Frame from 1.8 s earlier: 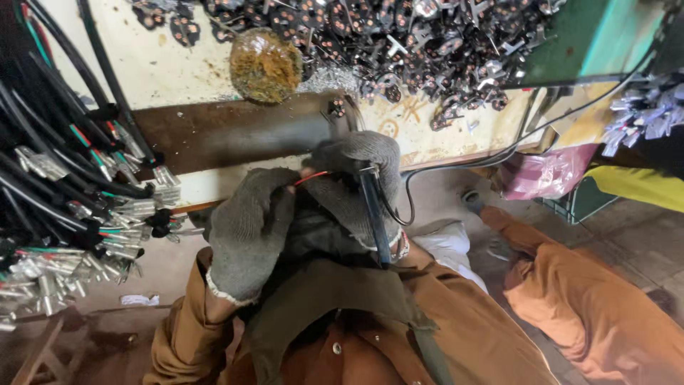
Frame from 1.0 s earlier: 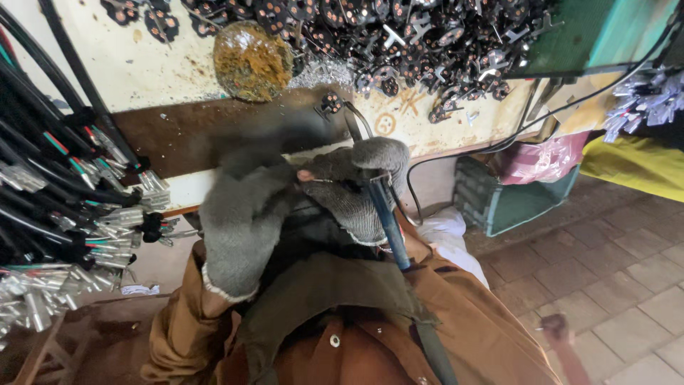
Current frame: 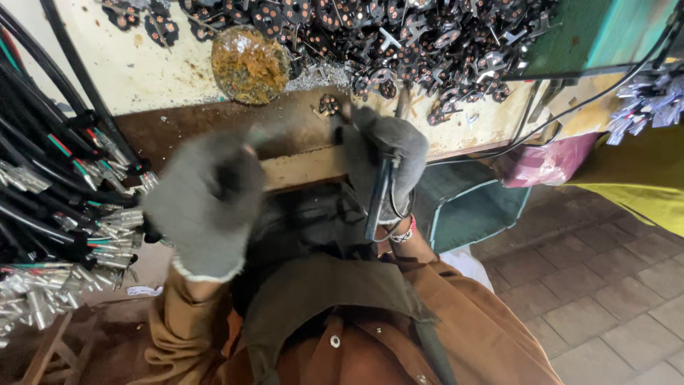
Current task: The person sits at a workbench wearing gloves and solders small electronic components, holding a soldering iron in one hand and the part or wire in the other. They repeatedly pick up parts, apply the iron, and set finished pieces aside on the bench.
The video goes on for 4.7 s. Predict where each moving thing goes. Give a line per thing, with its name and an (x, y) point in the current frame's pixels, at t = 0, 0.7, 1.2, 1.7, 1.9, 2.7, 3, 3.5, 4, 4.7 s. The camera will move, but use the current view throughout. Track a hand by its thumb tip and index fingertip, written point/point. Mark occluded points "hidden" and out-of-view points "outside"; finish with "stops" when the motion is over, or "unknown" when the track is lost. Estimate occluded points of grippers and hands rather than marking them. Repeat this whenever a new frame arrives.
blue-handled soldering iron: (387, 166) (355, 168) (372, 192) (361, 195) (361, 196) (368, 194) (368, 195) (362, 190) (358, 193) (400, 183)
black cable with red and green wires: (252, 141) (287, 147) (303, 136) (306, 136) hidden hidden hidden hidden hidden hidden
round black switch plate with copper contacts: (329, 105) (312, 126) stops
left hand: (253, 146)/(243, 143) (275, 153)/(271, 142) (294, 144)/(295, 139) (299, 146)/(295, 140) (306, 148)/(302, 139) (300, 140)/(300, 137) (301, 145)/(301, 140) (306, 151)/(304, 138) (304, 148)/(302, 139) (303, 139)/(304, 137)
right hand: (338, 135)/(352, 130) (311, 146)/(338, 130) (348, 182)/(357, 169) (336, 190)/(345, 172) (336, 195)/(344, 174) (342, 180)/(344, 167) (338, 187)/(344, 168) (334, 180)/(342, 165) (332, 191)/(340, 169) (380, 178)/(376, 159)

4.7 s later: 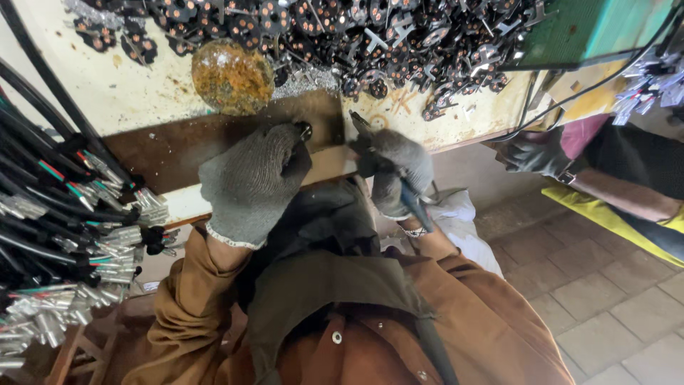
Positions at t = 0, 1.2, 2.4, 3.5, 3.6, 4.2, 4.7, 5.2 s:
blue-handled soldering iron: (398, 180) (371, 180) (350, 201) (366, 169) (363, 177) (376, 168) (338, 178) (342, 174)
black cable with red and green wires: hidden hidden (273, 154) (297, 171) (299, 171) (198, 89) (301, 180) (292, 147)
round black switch plate with copper contacts: (303, 130) (299, 151) (271, 145) (279, 146) (276, 149) (148, 60) (292, 144) (294, 137)
left hand: (296, 141)/(296, 139) (300, 169)/(290, 163) (282, 181)/(283, 165) (290, 176)/(288, 177) (289, 176)/(287, 175) (199, 111)/(189, 95) (291, 189)/(287, 181) (283, 154)/(273, 149)
right hand: (377, 176)/(372, 155) (343, 174)/(341, 168) (299, 186)/(311, 167) (312, 166)/(315, 155) (310, 172)/(313, 160) (331, 150)/(335, 125) (316, 166)/(313, 144) (301, 162)/(314, 140)

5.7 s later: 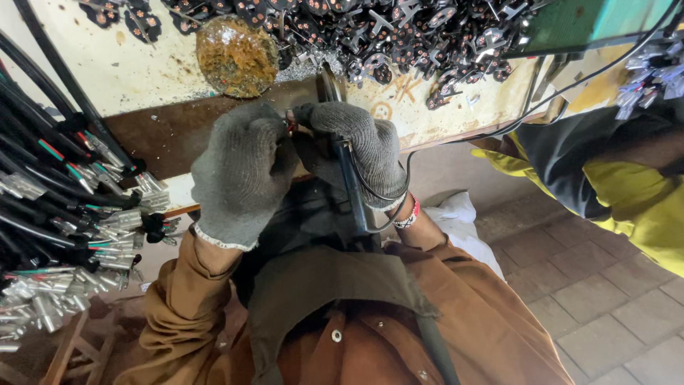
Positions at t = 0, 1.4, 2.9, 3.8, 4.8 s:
blue-handled soldering iron: (344, 153) (356, 148) (365, 182) (358, 187) (376, 141)
round black switch plate with copper contacts: (292, 120) (291, 123) (293, 127) (298, 133) (267, 127)
left hand: (289, 143)/(281, 129) (288, 138)/(281, 132) (292, 145)/(285, 135) (293, 151)/(286, 137) (267, 139)/(260, 132)
right hand: (298, 141)/(318, 118) (312, 160)/(325, 120) (330, 170)/(333, 157) (326, 182)/(328, 161) (327, 96)/(345, 80)

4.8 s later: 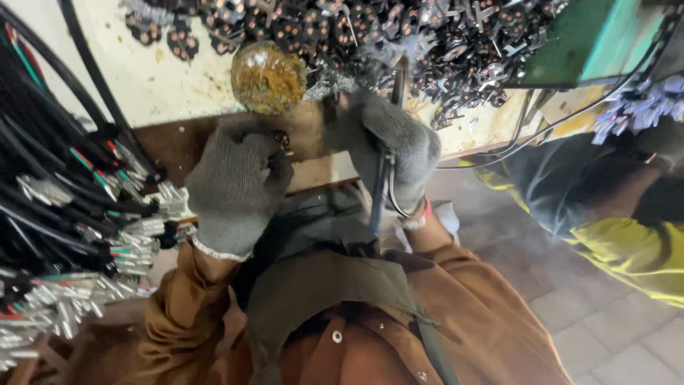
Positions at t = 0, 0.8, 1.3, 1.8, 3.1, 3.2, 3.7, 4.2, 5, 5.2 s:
blue-handled soldering iron: (386, 158) (331, 181) (374, 180) (339, 178) (394, 153) (392, 152) (398, 154) (420, 174) (370, 178) (378, 183)
black cable with red and green wires: (103, 89) (103, 89) (103, 89) (103, 89) (103, 89) (103, 89) (248, 160) (334, 202) (309, 187) (301, 185)
left hand: (280, 151)/(275, 144) (279, 155)/(272, 144) (285, 156)/(280, 153) (303, 169)/(296, 155) (144, 113)/(69, 73) (128, 103)/(71, 77) (78, 156)/(49, 155) (307, 205)/(308, 200) (294, 196)/(290, 181) (284, 187)/(281, 175)
right hand: (341, 114)/(360, 101) (323, 160)/(316, 133) (343, 177)/(341, 164) (323, 152)/(321, 151) (358, 131)/(378, 132) (362, 123)/(378, 130) (373, 136)/(381, 118) (362, 146)/(361, 136) (309, 180)/(321, 161) (311, 182)/(338, 159)

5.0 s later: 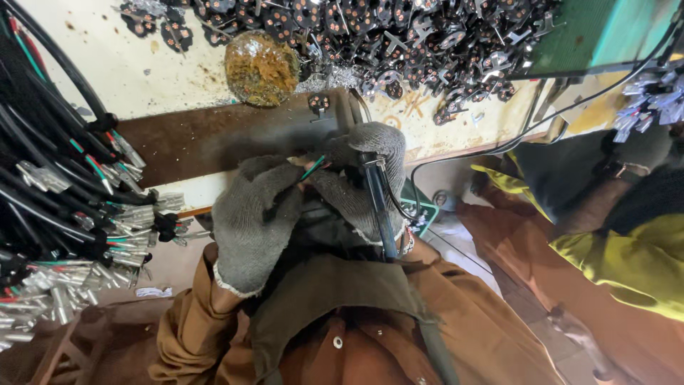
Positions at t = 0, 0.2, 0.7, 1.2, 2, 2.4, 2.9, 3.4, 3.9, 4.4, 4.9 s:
blue-handled soldering iron: (373, 174) (381, 179) (379, 179) (365, 190) (382, 174) (383, 168) (361, 165) (348, 174) (372, 194) (372, 194) (358, 201)
round black switch plate with copper contacts: (318, 103) (318, 103) (318, 103) (318, 103) (318, 103) (318, 103) (318, 118) (301, 132) stops
black cable with red and green wires: (303, 178) (292, 173) (312, 178) (298, 179) (312, 185) (314, 183) (230, 101) (289, 146) (299, 142) hidden hidden
left hand: (295, 191)/(292, 176) (285, 182)/(281, 169) (291, 192)/(293, 175) (289, 187)/(295, 178) (304, 192)/(301, 184) (306, 187)/(304, 181) (246, 98)/(239, 101) (280, 152)/(277, 146) (295, 156)/(295, 146) (296, 157)/(294, 146) (302, 154)/(294, 153)
right hand: (312, 176)/(323, 157) (313, 177)/(339, 154) (314, 182)/(323, 169) (307, 196)/(320, 168) (318, 195)/(337, 173) (319, 175)/(342, 156) (315, 141)/(338, 121) (311, 161)/(336, 141) (345, 183)/(348, 167) (340, 186)/(347, 165) (336, 203)/(337, 174)

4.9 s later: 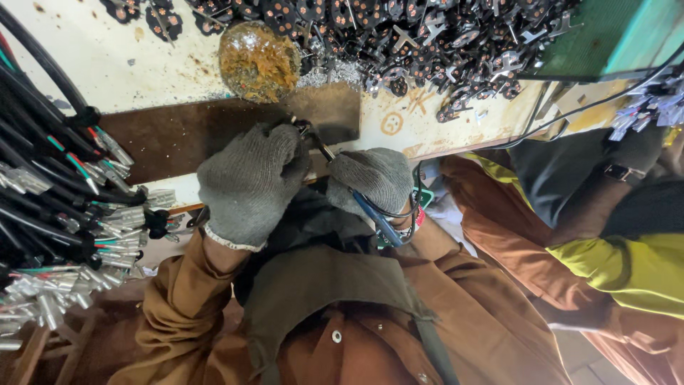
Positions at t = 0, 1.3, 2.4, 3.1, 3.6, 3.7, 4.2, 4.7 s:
blue-handled soldering iron: (355, 194) (362, 183) (398, 179) (386, 172) (362, 169) (396, 175) (366, 188) (377, 174)
round black switch plate with copper contacts: (301, 127) (300, 125) (298, 136) (307, 144) (298, 142) (296, 142) (314, 135) (315, 138)
left hand: (299, 146)/(291, 146) (297, 147)/(291, 143) (288, 153)/(283, 152) (320, 176)/(296, 161) (311, 167)/(297, 154) (297, 157)/(287, 148) (288, 169)/(284, 148) (297, 167)/(294, 158)
right hand: (332, 195)/(334, 166) (335, 175)/(340, 155) (366, 176)/(361, 163) (353, 169)/(351, 165) (333, 139)/(337, 127) (346, 144)/(348, 124) (310, 171)/(319, 156) (317, 167)/(330, 152)

